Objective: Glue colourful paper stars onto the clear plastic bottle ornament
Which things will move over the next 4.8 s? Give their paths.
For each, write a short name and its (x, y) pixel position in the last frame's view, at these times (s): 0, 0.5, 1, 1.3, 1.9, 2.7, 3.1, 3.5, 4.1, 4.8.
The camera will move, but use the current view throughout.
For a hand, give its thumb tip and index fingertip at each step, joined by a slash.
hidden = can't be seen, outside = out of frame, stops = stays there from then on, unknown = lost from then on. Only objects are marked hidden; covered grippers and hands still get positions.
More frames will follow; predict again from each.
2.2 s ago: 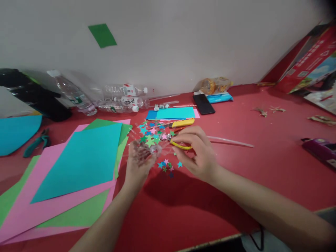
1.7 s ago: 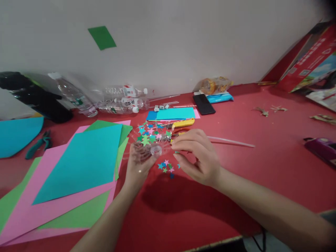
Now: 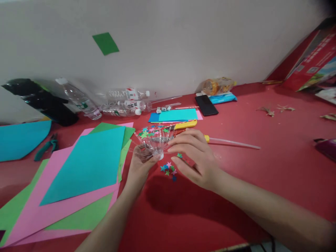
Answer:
clear plastic bottle ornament with paper stars: (155, 143) (152, 149) (151, 151) (150, 151) (155, 148) (158, 149) (156, 149) (153, 150) (152, 149) (147, 144)
left hand: (161, 154)/(149, 145) (160, 159)/(143, 147) (156, 156)/(142, 146) (156, 155)/(139, 146) (158, 154)/(145, 146) (162, 157)/(147, 148) (158, 158)/(141, 147) (158, 157)/(142, 147) (157, 156)/(141, 148) (156, 154)/(138, 147)
right hand: (175, 156)/(169, 155) (180, 157)/(173, 154) (184, 150)/(176, 152) (182, 151)/(174, 154) (172, 154)/(175, 159) (171, 153)/(174, 156) (171, 154)/(173, 157) (173, 160)/(169, 152) (172, 161)/(167, 147) (168, 169)/(160, 154)

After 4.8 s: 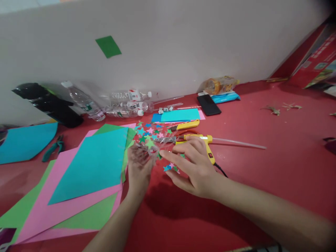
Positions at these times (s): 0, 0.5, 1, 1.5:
left hand: (158, 155)/(141, 148) (159, 155)/(144, 149) (157, 154)/(147, 146) (161, 154)/(149, 148)
right hand: (171, 169)/(163, 154) (174, 162)/(167, 148) (179, 157)/(172, 151) (181, 152)/(175, 150)

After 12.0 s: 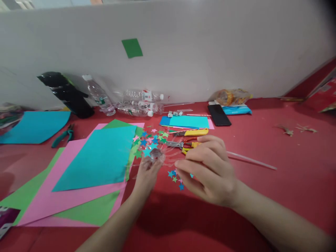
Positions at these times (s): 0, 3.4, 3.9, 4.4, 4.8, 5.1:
right hand: (180, 166)/(178, 167) (177, 164)/(174, 165) (177, 165)/(174, 166) (172, 171)/(169, 165) (172, 166)/(170, 167) (171, 169)/(168, 167)

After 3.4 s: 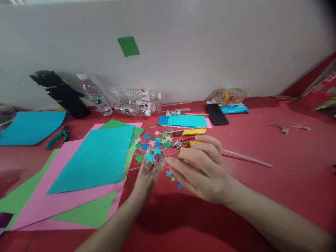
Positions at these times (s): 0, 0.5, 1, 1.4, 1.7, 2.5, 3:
right hand: (175, 164)/(171, 164) (175, 164)/(171, 165) (170, 170)/(166, 164) (170, 166)/(168, 166) (168, 169)/(165, 166) (170, 165)/(167, 168) (171, 164)/(165, 162)

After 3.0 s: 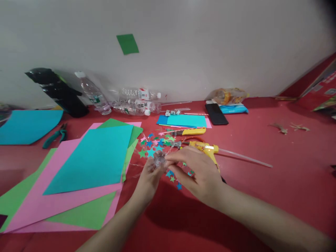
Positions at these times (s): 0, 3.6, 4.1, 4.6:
right hand: (171, 165)/(165, 163) (179, 166)/(179, 166) (173, 166)/(169, 165) (174, 165)/(173, 172)

